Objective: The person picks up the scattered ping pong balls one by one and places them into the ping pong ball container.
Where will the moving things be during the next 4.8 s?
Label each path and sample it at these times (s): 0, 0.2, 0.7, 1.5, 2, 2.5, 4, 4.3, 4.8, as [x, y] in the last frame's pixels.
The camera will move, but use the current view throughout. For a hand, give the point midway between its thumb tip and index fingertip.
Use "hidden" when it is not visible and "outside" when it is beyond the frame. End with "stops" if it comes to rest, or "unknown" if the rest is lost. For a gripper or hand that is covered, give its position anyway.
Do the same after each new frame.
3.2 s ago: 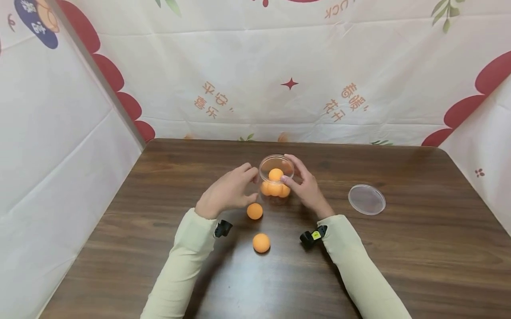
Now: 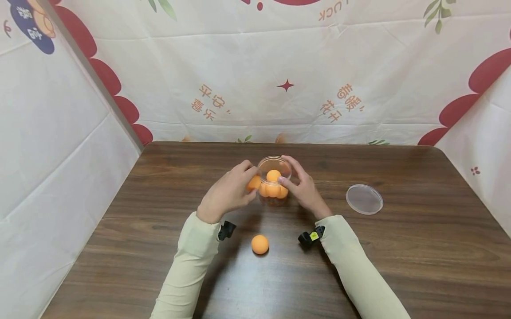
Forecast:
orange ping pong ball: [254, 183] [254, 174] [265, 168] [268, 170] [266, 174] stops
left hand: [265, 183] [266, 175] [275, 169] [280, 170] [280, 171] [279, 171] [279, 224] [281, 236] [280, 247]

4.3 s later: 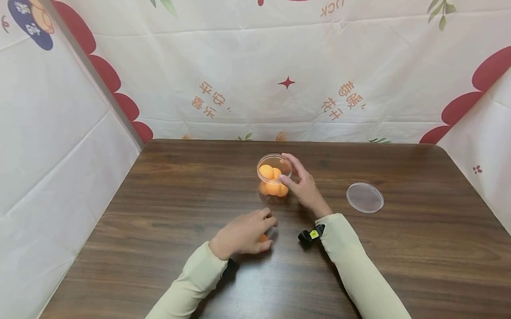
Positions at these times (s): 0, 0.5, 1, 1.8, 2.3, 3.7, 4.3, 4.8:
orange ping pong ball: [261, 240] [263, 244] [266, 243] [267, 210] [263, 196] [266, 167] [267, 168] [283, 174]
left hand: [281, 235] [281, 245] [280, 246] [281, 214] [279, 200] [284, 169] [283, 169] [280, 170]

